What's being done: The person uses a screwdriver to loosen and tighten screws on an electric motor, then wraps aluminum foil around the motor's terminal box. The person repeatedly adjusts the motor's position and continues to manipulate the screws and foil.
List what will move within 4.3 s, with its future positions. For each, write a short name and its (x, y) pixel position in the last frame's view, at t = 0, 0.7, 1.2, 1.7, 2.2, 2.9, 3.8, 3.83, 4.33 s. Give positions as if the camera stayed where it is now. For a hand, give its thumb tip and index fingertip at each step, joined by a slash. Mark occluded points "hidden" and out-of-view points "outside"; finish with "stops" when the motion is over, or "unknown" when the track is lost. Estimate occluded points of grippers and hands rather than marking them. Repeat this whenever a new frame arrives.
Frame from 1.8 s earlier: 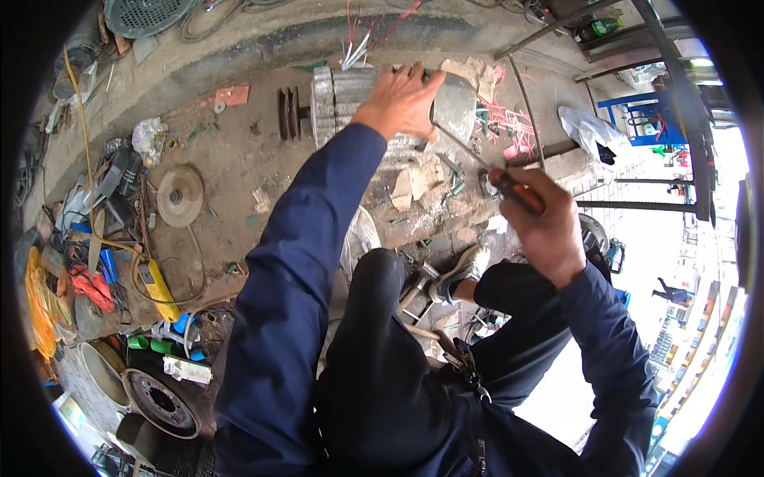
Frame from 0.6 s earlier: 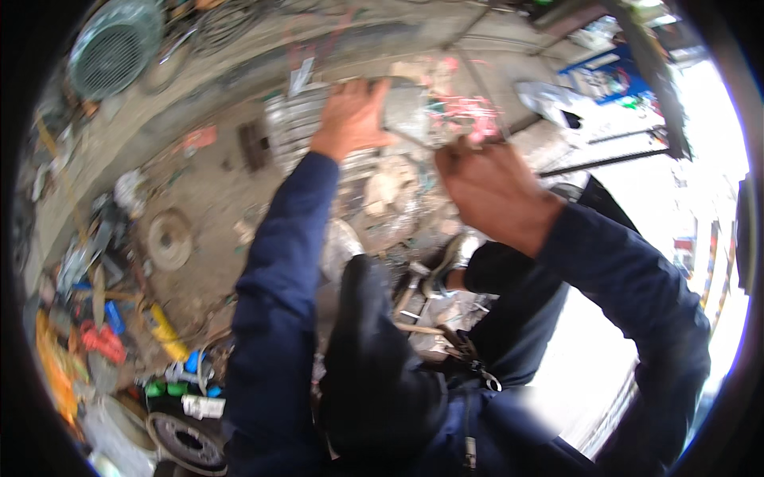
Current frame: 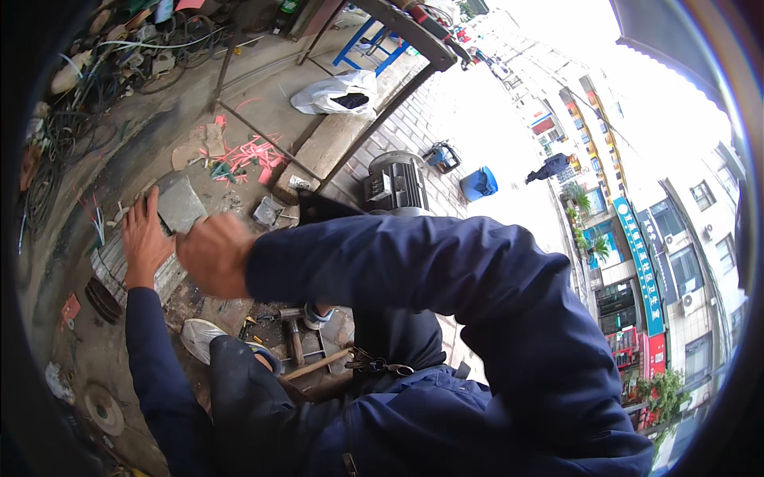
orange and black screwdriver: (181, 237) (198, 238) (196, 240) (192, 240) (192, 238) (201, 234) (266, 247) (266, 254) (246, 257)
right hand: (200, 261)/(200, 244) (206, 261)/(214, 238) (213, 265)/(208, 238) (208, 265)/(196, 243) (214, 245)/(204, 225) (230, 238)/(217, 214) (252, 186)/(249, 183) (244, 191)/(241, 188) (192, 216)/(207, 222)

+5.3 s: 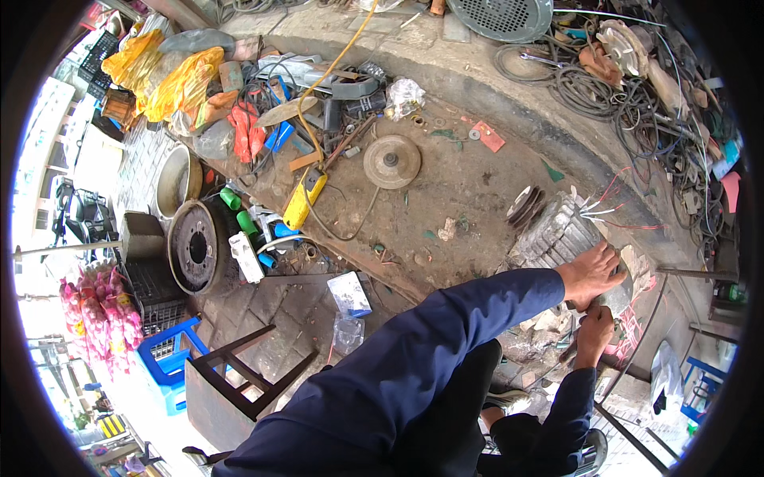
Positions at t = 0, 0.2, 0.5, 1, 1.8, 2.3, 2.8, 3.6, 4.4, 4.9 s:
orange and black screwdriver: (563, 357) (565, 357) (566, 358) (567, 358) (566, 358) (551, 379) (547, 361) (558, 369) (561, 366) (564, 370)
left hand: (586, 300)/(622, 270) (585, 301)/(622, 270) (586, 299)/(622, 270) (586, 301)/(623, 270) (589, 296)/(622, 270) (569, 308)/(619, 269) (570, 295)/(619, 262) (592, 274)/(619, 229) (611, 268)/(618, 222) (621, 260)/(616, 222)
right hand: (597, 303)/(590, 314) (596, 303)/(595, 311) (595, 303)/(591, 312) (596, 303)/(591, 314) (593, 304)/(594, 309) (587, 350)/(583, 352) (583, 332)/(581, 332) stops

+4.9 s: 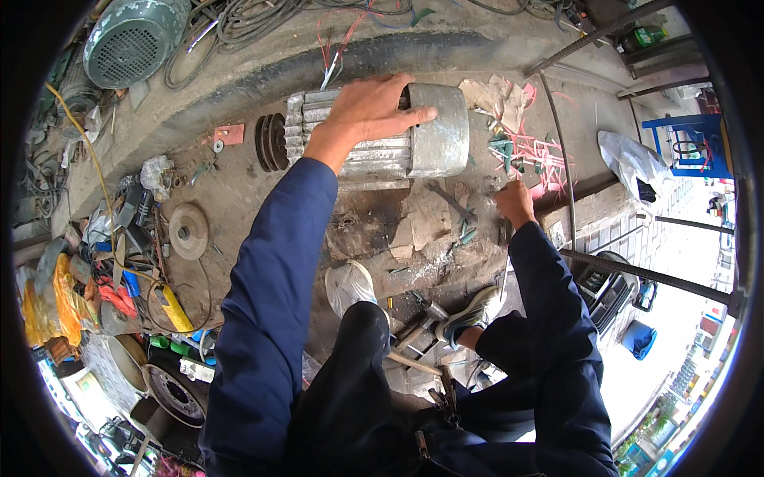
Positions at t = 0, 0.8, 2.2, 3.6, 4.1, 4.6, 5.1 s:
orange and black screwdriver: (507, 244) (532, 272) (516, 272) (476, 286) (496, 266) (515, 245) (502, 254)
left hand: (436, 117)/(405, 81) (284, 130)/(277, 125) (188, 150)/(186, 151) (274, 206)/(278, 211) (437, 217)/(445, 230) (445, 217)/(451, 220) (438, 217)/(444, 225)
right hand: (498, 195)/(501, 197) (576, 197)/(570, 213) (542, 198)/(537, 205) (464, 226)/(476, 241) (450, 228)/(449, 226) stops

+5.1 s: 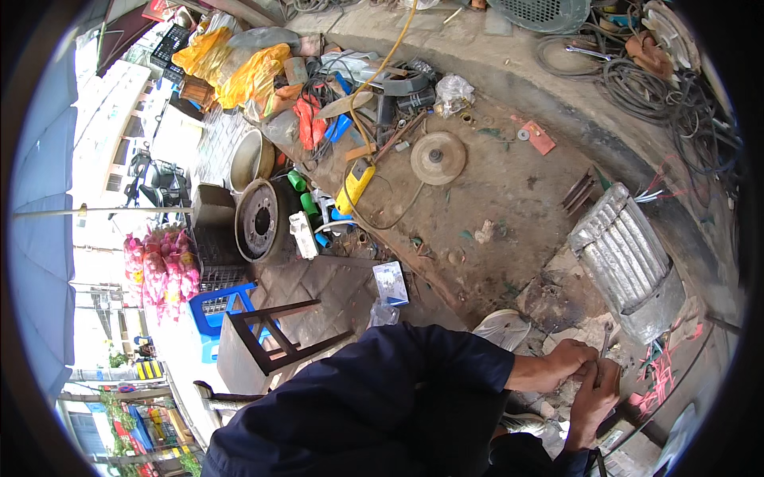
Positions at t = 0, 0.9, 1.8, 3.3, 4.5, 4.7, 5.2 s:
orange and black screwdriver: (598, 415) (580, 409) (585, 405) hidden hidden hidden hidden
left hand: (596, 353)/(593, 361) (599, 359)/(589, 364) (599, 363)/(592, 367) (568, 369)/(570, 372) (574, 352)/(576, 361) (578, 354)/(579, 363) (590, 352)/(581, 363)
right hand: (597, 364)/(599, 365) (601, 370)/(602, 373) (598, 372)/(601, 377) (574, 383)/(584, 375) (579, 375)/(585, 373) (587, 372)/(591, 372) (594, 367)/(598, 364)

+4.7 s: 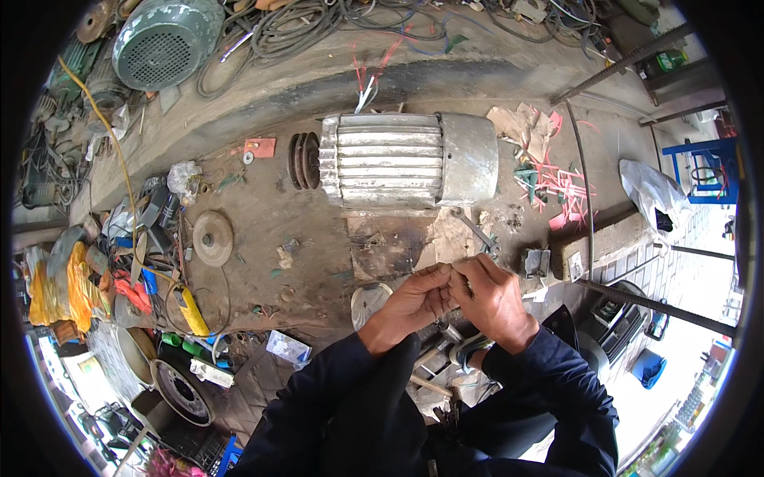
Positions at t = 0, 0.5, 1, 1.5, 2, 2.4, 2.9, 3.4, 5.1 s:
orange and black screwdriver: hidden hidden (510, 275) (530, 271) (531, 276) (525, 275) stops
left hand: (442, 267)/(452, 271) (449, 256)/(455, 267) (450, 222)/(440, 210) (454, 180)/(418, 140) stops
right hand: (459, 275)/(461, 273) (463, 263)/(464, 258) (491, 216)/(494, 212) (465, 158)/(473, 158) (467, 154)/(471, 151) (465, 152)/(471, 151) (464, 152)/(471, 152) (462, 151)/(471, 151) (470, 152)/(471, 150)

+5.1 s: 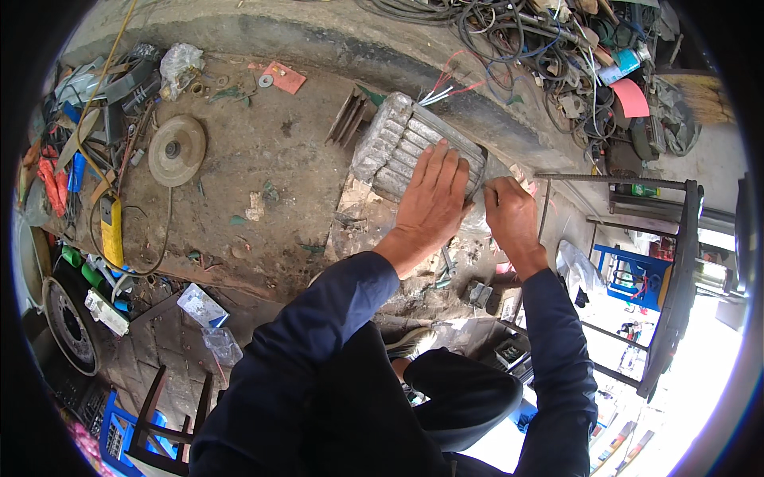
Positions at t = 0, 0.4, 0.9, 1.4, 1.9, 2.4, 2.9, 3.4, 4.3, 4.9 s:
orange and black screwdriver: (494, 298) (494, 300) (495, 299) (494, 298) (499, 298) (583, 208) (565, 203) (562, 201) stops
right hand: (490, 189)/(492, 188) (489, 190)/(491, 189) (489, 187)/(493, 190) (488, 185)/(495, 191) (487, 178)/(497, 192) (702, 218)/(661, 241) (677, 196)/(636, 227) (675, 191)/(636, 223) (672, 186)/(635, 209) (605, 194)/(614, 181)

